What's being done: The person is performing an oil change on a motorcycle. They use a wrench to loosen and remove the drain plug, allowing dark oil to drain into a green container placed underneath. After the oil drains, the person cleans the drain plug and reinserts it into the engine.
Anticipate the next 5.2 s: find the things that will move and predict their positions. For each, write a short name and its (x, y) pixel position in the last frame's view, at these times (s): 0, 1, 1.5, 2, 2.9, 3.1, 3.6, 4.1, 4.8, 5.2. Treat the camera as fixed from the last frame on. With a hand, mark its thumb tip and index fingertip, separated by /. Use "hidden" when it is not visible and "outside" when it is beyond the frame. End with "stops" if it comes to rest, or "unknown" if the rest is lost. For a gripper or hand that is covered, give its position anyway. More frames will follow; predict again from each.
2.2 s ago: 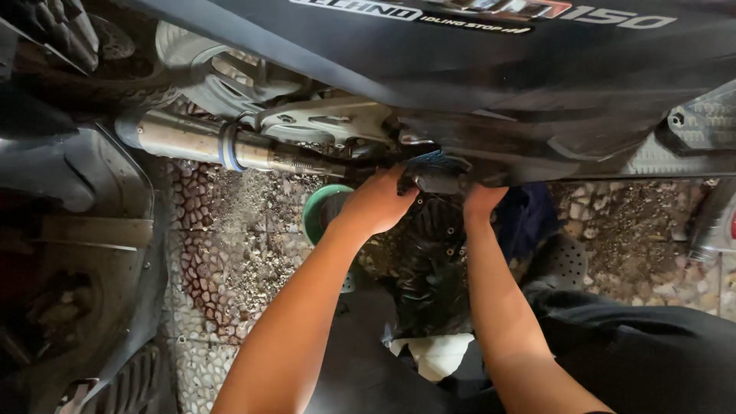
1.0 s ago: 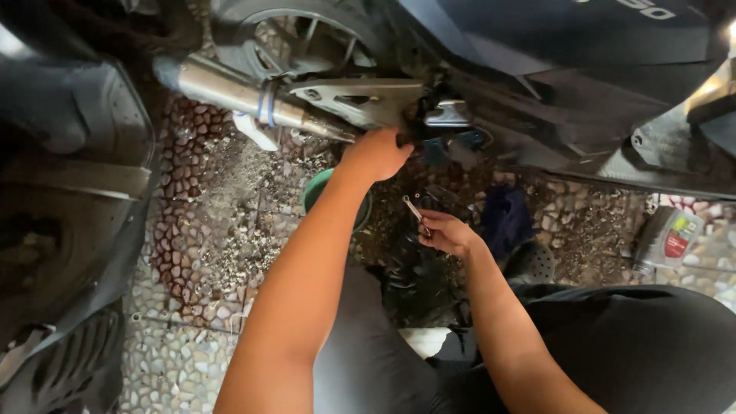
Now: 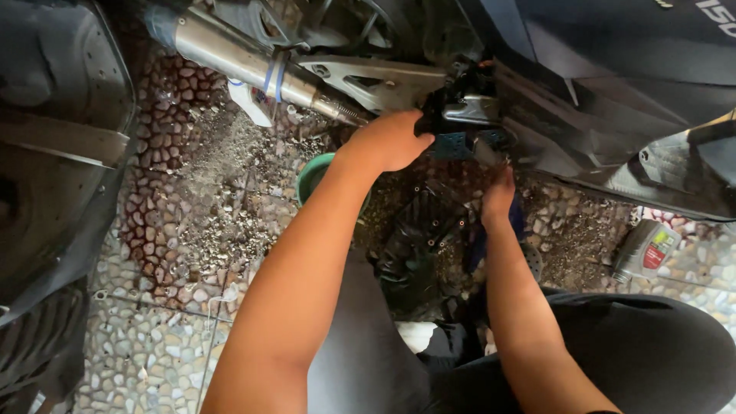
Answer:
silver ring wrench: hidden hidden hidden (468, 176) hidden hidden hidden (495, 179) (481, 190) (446, 180)
left hand: (431, 138)/(420, 117) (439, 149)/(425, 122) (437, 145)/(422, 126) (441, 149)/(427, 127) (447, 147)/(432, 127) (446, 146)/(432, 116) (444, 140)/(433, 115) (443, 140)/(432, 107) (443, 142)/(431, 115) (435, 143)/(424, 124)
right hand: (508, 168)/(500, 160) (507, 165)/(489, 158) (514, 165)/(507, 170) (514, 159)/(479, 148) (500, 168)/(485, 162) (512, 164)/(508, 163) (527, 166)/(521, 153) (530, 160)/(523, 146) (513, 160)/(509, 152) (471, 151)/(463, 146)

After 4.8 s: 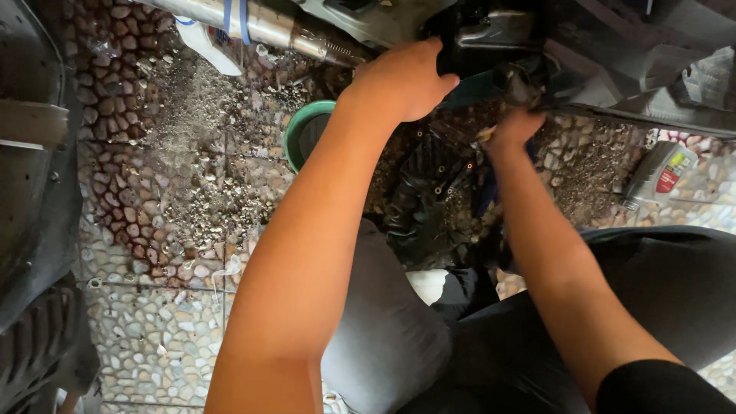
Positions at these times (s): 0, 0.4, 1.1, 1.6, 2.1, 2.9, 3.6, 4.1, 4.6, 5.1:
silver ring wrench: (488, 137) (449, 128) hidden hidden hidden hidden hidden hidden hidden hidden
left hand: (453, 81)/(434, 47) (441, 83)/(426, 60) (462, 103)/(448, 94) (453, 104)/(443, 92) (446, 107)/(443, 100) (462, 105)/(451, 100) (456, 109)/(448, 96) (448, 106)/(440, 100) stops
right hand: (524, 98)/(518, 89) (476, 92)/(467, 87) (456, 104)/(454, 106) (494, 122)/(493, 115) (511, 112)/(511, 108) (488, 118)/(464, 108) (492, 120)/(476, 109) (494, 117)/(473, 105) (488, 123)/(457, 119) (492, 115)/(463, 98)

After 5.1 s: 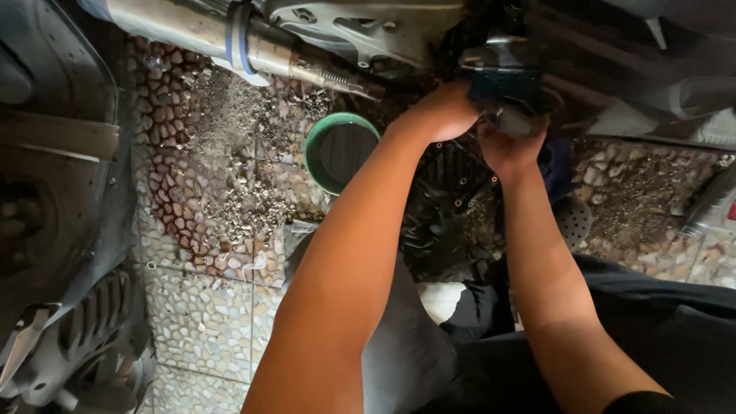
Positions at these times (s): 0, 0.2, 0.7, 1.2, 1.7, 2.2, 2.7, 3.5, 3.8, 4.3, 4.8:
silver ring wrench: hidden hidden hidden hidden (475, 153) (588, 283) outside (535, 230) (468, 178) hidden hidden
left hand: (493, 104)/(489, 92) (498, 102)/(494, 89) (500, 104)/(488, 99) (492, 104)/(479, 88) (481, 107)/(470, 95) (478, 114)/(466, 100) (478, 104)/(473, 97) (470, 103)/(466, 99) (476, 98)/(470, 86) (470, 101)/(467, 93) (470, 109)/(466, 94)
right hand: (546, 108)/(513, 89) (549, 114)/(515, 93) (544, 104)/(519, 86) (537, 123)/(510, 130) (472, 156)/(449, 177) (570, 300)/(523, 316) (714, 346)/(723, 370) (539, 224)/(532, 224) (479, 167)/(458, 169) (527, 105)/(513, 81) (525, 98)/(513, 77)

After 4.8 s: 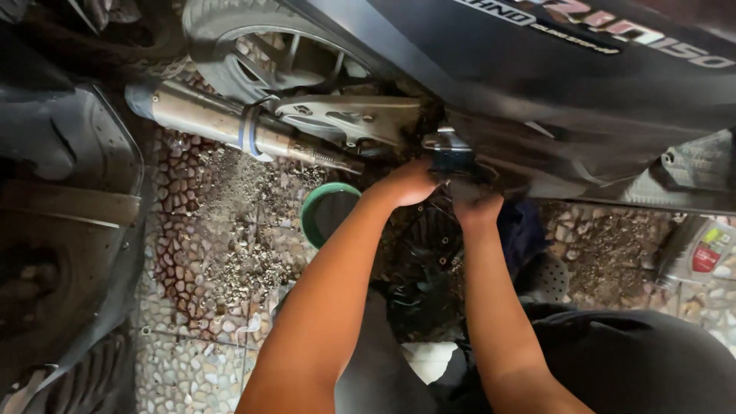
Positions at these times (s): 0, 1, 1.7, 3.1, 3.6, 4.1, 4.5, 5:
left hand: (446, 178)/(443, 166) (435, 175)/(432, 152) (457, 177)/(448, 156) (465, 175)/(461, 156) (462, 178)/(459, 155) (462, 176)/(445, 151) (458, 165)/(452, 143) (462, 169)/(447, 147)
right hand: (492, 168)/(481, 152) (503, 176)/(510, 168) (506, 185)/(524, 173) (525, 176)/(525, 180) (523, 177)/(484, 160) (505, 175)/(483, 167) (517, 176)/(534, 179) (519, 176)/(479, 166)

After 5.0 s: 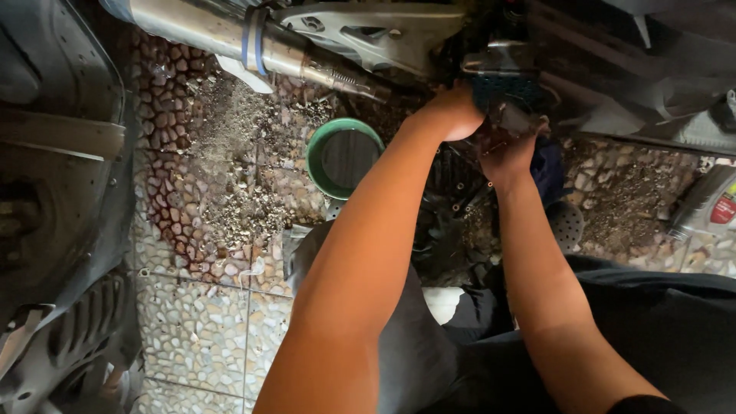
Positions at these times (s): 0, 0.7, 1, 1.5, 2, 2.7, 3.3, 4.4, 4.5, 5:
right hand: (546, 119)/(502, 107) (516, 111)/(504, 102) (548, 115)/(527, 91) (545, 116)/(535, 95) (527, 125)/(516, 111) (541, 112)/(524, 92) (522, 110)/(493, 96) (539, 102)/(518, 87) (543, 102)/(525, 84) (554, 105)/(530, 78)

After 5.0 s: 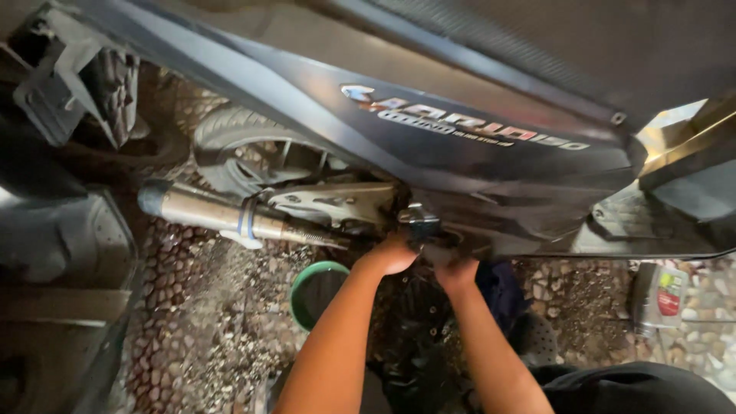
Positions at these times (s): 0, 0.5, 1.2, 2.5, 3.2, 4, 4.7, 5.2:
right hand: (475, 233)/(453, 216) (432, 268)/(443, 272) (446, 261)/(449, 249) (449, 266)/(453, 253) (473, 237)/(455, 226) (459, 243)/(446, 234) (448, 248)/(440, 233) (450, 249)/(435, 240)

